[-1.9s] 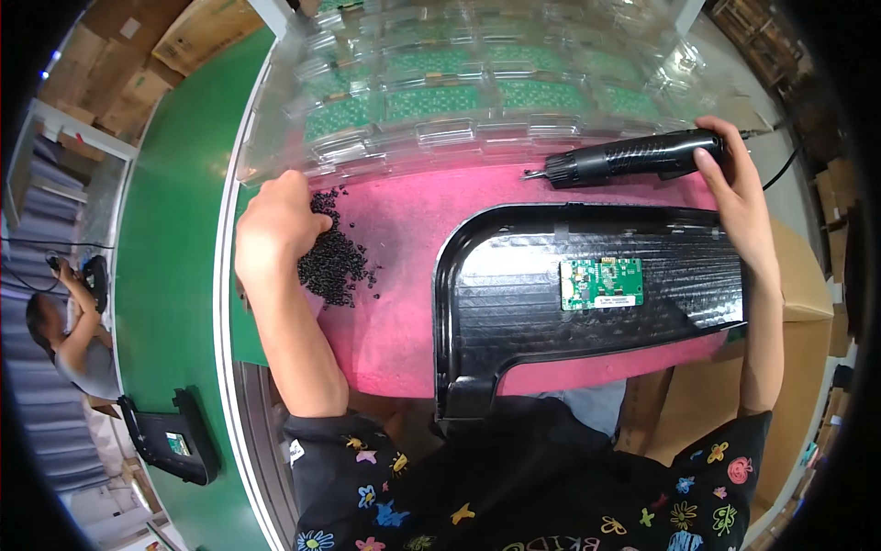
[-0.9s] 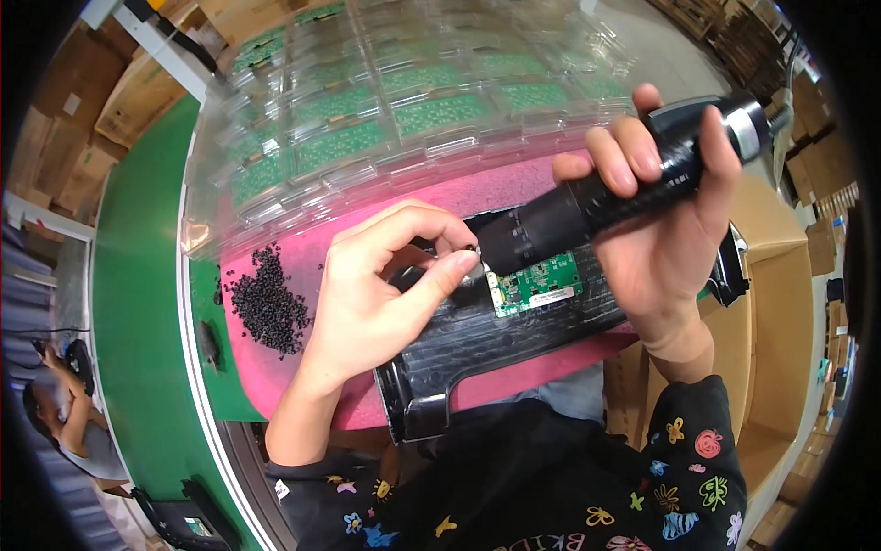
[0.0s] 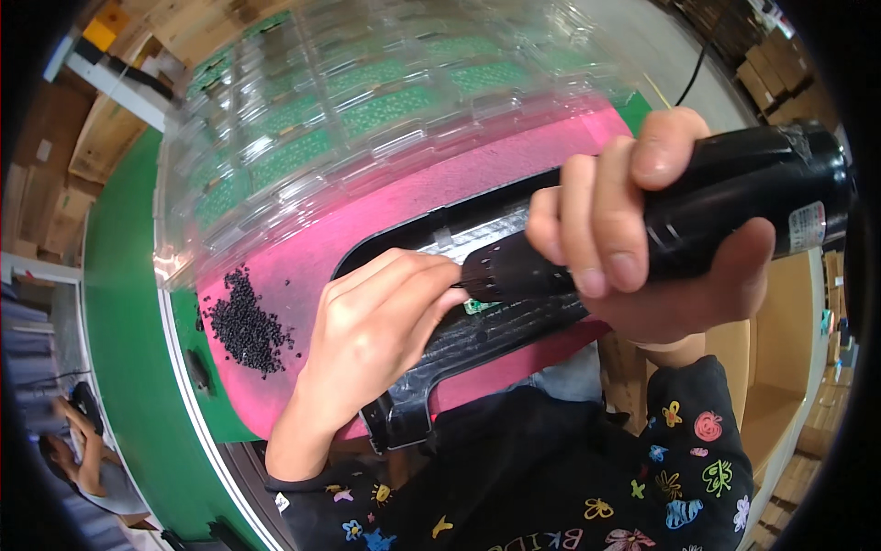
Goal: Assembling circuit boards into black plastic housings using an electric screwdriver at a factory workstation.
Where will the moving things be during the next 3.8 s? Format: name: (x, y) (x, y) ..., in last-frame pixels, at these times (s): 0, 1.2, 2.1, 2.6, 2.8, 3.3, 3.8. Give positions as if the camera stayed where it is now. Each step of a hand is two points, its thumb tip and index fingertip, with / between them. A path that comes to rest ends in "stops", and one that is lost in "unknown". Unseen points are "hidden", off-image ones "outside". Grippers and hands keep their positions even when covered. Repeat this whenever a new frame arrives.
black electric screwdriver: (661, 220) (640, 153) (636, 255) (656, 272) (650, 276) (617, 257) (548, 187)
left hand: (454, 295)/(448, 273) (462, 306)/(454, 294) (476, 304)/(458, 288) (474, 305)/(462, 281) (468, 310)/(457, 284) (454, 294)/(444, 278) (431, 264)/(418, 272)
right hand: (797, 239)/(666, 141) (617, 127)/(578, 126) (818, 273)/(750, 193) (824, 310)/(788, 228) (811, 342)/(779, 252) (785, 292)/(662, 180) (572, 194)/(488, 170)

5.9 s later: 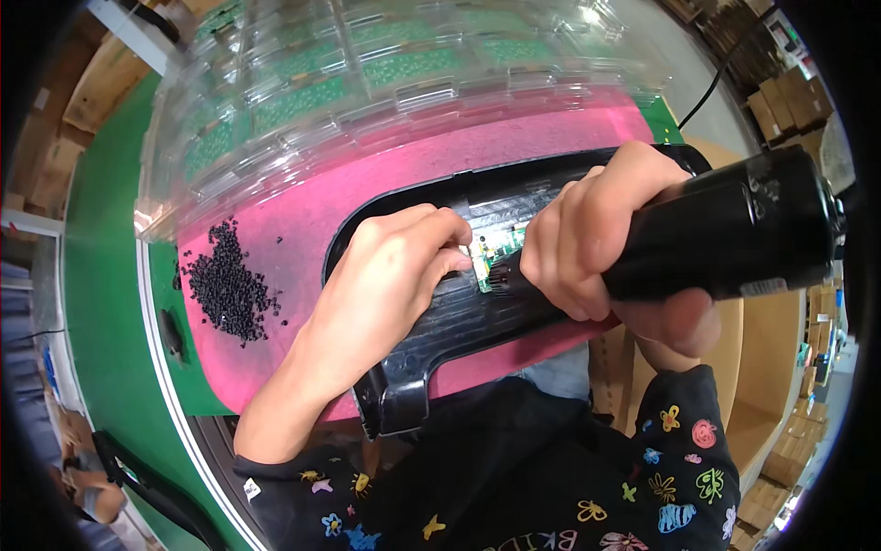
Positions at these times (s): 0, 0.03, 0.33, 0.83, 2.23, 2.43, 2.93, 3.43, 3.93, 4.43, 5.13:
black electric screwdriver: (661, 241) (654, 243) (635, 217) (666, 246) (724, 213) (716, 205) (700, 160) (644, 118) stops
black plastic housing: (507, 262) (507, 262) (507, 262) (507, 262) (507, 262) (507, 262) (521, 263) (552, 275) hidden hidden hidden
green circuit board: (505, 252) (505, 252) (505, 252) (505, 252) (505, 252) (505, 252) (521, 258) (526, 285) hidden hidden hidden
black plastic housing: hidden hidden hidden hidden hidden hidden hidden hidden (689, 324) (684, 338) (693, 345)
left hand: (463, 256)/(456, 240) (462, 254)/(457, 239) (453, 257)/(467, 234) (492, 292)/(515, 242) (490, 314)/(443, 230) (441, 259)/(386, 235) (406, 222)/(407, 182) (421, 259)/(426, 236) (109, 318)/(109, 306) (77, 301)/(67, 287) (85, 288)/(86, 271)
right hand: (722, 324)/(603, 224) (704, 340)/(593, 231) (605, 415)/(511, 236) (822, 292)/(742, 206) (778, 236)/(693, 180) (764, 241)/(671, 179) (746, 131)/(659, 123) (765, 146)/(755, 113) (709, 298)/(733, 298) (669, 321)/(668, 327) (712, 331)/(706, 333)

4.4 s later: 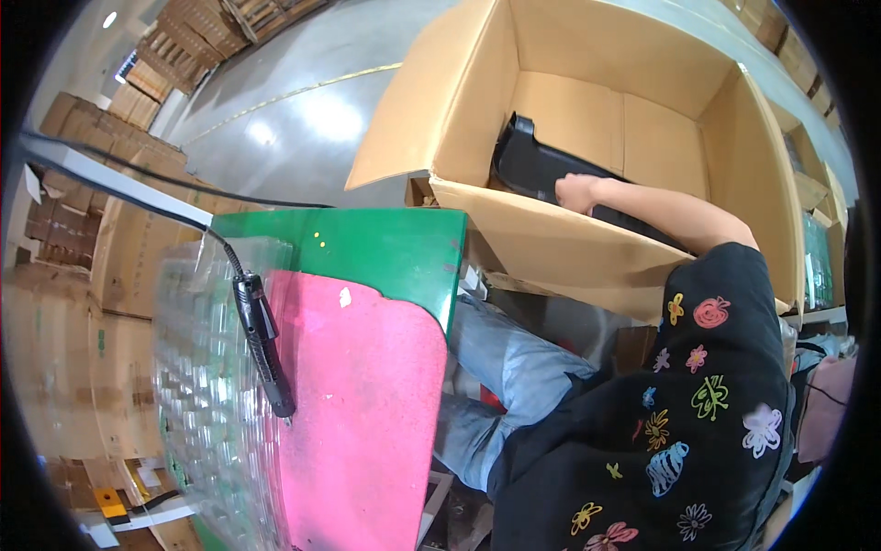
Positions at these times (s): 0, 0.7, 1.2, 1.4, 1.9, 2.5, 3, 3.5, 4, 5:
black plastic housing: (592, 190) (601, 186) (592, 96) (466, 286) (374, 452) (389, 425) (369, 436) stops
green circuit board: hidden hidden hidden hidden hidden (179, 472) (219, 518) (260, 525) (328, 502) (320, 477)
left hand: outside outside (279, 521)/(281, 517) (316, 503)/(310, 491) (326, 496)/(309, 492) (333, 486)/(321, 477) (274, 525)/(229, 533) (290, 519)/(249, 518) (365, 518)/(330, 499) (356, 498)/(325, 485)
right hand: (559, 215)/(571, 211) (587, 167)/(591, 168) outside (462, 192)/(460, 194) (267, 475)/(263, 483) (195, 465)/(185, 460) (204, 491)/(205, 484) (289, 473)/(238, 468) (376, 456)/(328, 453) (368, 437)/(319, 435)

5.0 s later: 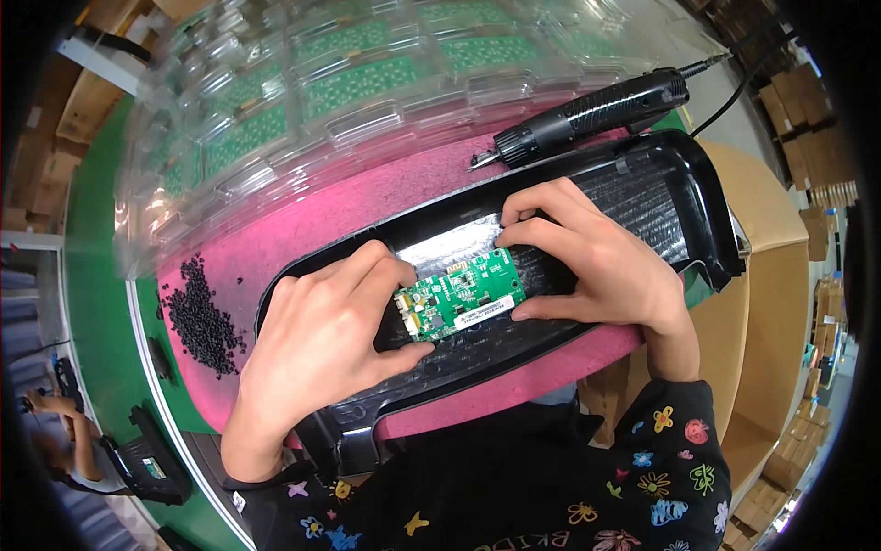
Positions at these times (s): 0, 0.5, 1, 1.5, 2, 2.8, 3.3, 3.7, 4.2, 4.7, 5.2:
black electric screwdriver: (589, 118) (589, 118) (587, 115) (578, 61) (582, 109) (703, 263) (666, 305) (694, 275) (699, 241) (660, 189) (651, 308)
black plastic housing: (482, 282) (482, 282) (480, 288) (489, 295) (462, 310) stops
green circuit board: (460, 295) (458, 294) (453, 315) stops
left hand: (410, 343)/(400, 287) (412, 342)/(401, 285) (396, 298)/(389, 273) (387, 276)/(382, 263) (415, 306)/(373, 277) (423, 317)/(423, 300) (430, 324)/(423, 306) (409, 305)/(406, 293) (415, 337)/(413, 324) (405, 337)/(412, 327) (434, 337)/(431, 322)
right hand: (531, 309)/(506, 243) (533, 311)/(508, 240) (661, 120)/(676, 103) (593, 58)/(601, 2) (653, 30)/outside (820, 305)/(789, 140) (765, 437)/(763, 202) (814, 388)/(779, 147) (771, 359)/(671, 148) (700, 268)/(589, 133) (842, 353)/(793, 232)

